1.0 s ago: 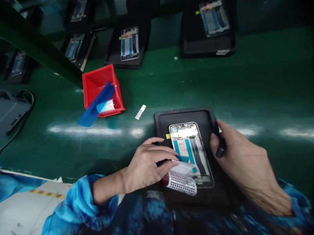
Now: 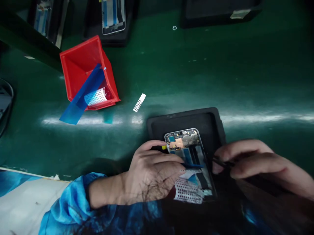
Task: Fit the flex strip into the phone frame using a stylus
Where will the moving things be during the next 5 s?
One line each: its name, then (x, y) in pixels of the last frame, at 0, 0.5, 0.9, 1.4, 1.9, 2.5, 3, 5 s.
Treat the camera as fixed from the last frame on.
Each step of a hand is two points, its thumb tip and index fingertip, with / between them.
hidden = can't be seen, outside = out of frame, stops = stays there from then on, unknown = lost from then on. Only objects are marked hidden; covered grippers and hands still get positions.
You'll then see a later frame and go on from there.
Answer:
black stylus-like tweezers: (240, 188) (245, 181) (246, 182) (245, 180) (245, 180) (243, 181) (249, 173) (246, 191)
left hand: (178, 172)/(185, 171) (180, 173)/(187, 172) (181, 173)/(186, 171) (179, 172)/(185, 171) (181, 172)/(187, 170) (180, 174)/(186, 170) (180, 172)/(185, 170) (180, 166)/(185, 166)

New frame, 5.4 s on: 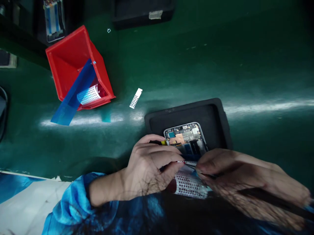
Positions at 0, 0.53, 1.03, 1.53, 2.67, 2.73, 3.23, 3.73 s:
black stylus-like tweezers: (253, 192) (267, 140) (261, 136) (253, 160) (249, 197) (248, 199) (246, 200) (247, 177)
right hand: (228, 193)/(224, 193) (216, 135)/(235, 137) (207, 130)/(222, 132) (211, 172)/(228, 168) unknown

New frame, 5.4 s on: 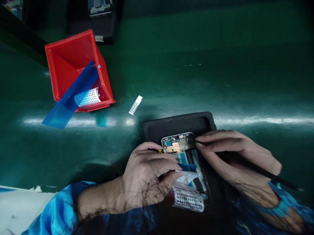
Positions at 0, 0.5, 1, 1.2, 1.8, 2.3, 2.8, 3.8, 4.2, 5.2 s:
black tray with phone frame: (183, 163) (183, 163) (218, 98) outside outside stops
black tray with phone frame: hidden hidden hidden hidden outside (198, 151) (174, 169) stops
bunch of dotted sticker sheets and blue film: (186, 189) (187, 195) (189, 208) (187, 208) (191, 210) (190, 218) (184, 197) (188, 194) stops
black stylus-like tweezers: (248, 165) (259, 172) (269, 178) (244, 54) (247, 124) (249, 176) (269, 215) (253, 190) (251, 189) (247, 187)
left hand: (179, 173)/(183, 173) (179, 174)/(181, 170) (184, 185)/(185, 184) (185, 185)/(185, 185) (185, 185)/(190, 188) (189, 196)/(189, 192) (180, 179)/(182, 181) (178, 177)/(182, 176) (178, 177)/(184, 175) (179, 178)/(186, 175)

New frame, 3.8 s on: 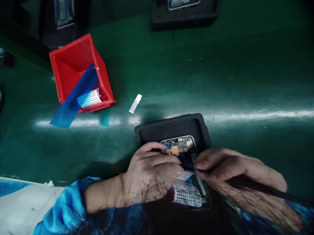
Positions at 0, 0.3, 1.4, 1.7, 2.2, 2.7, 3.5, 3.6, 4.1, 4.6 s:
black stylus-like tweezers: (250, 185) (249, 184) (247, 182) (247, 182) (262, 165) (261, 164) (253, 179) (252, 179) (256, 188) (245, 198)
right hand: (239, 187)/(218, 183) (226, 186)/(216, 185) (210, 178)/(223, 185) (214, 179)/(224, 185) (220, 163)/(242, 169) (215, 156)/(233, 162) (206, 175)/(225, 183) (205, 174)/(222, 182) (213, 180)/(230, 191) (206, 192)/(221, 202)

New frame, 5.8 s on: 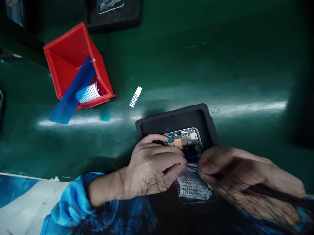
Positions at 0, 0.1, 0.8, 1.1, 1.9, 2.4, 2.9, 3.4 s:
black tray with phone frame: (182, 159) (182, 159) (182, 159) (182, 159) (182, 159) (182, 159) (213, 111) outside
bunch of dotted sticker sheets and blue film: (192, 183) (193, 183) (192, 180) (192, 180) (192, 181) (192, 186) (194, 207) (186, 188)
black stylus-like tweezers: (258, 183) (259, 182) (261, 143) (260, 143) (259, 159) (288, 178) (298, 200) (281, 7)
left hand: (183, 163)/(188, 165) (183, 164)/(187, 165) (183, 165)/(186, 163) (183, 165)/(186, 164) (183, 165)/(186, 163) (185, 169)/(187, 167) (187, 184)/(192, 184) (181, 172)/(182, 169)

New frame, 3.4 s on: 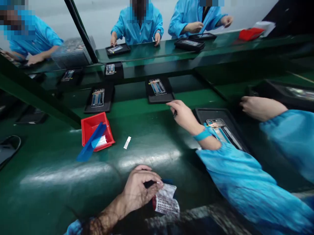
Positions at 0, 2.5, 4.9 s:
black stylus-like tweezers: (175, 114) hidden (187, 182)

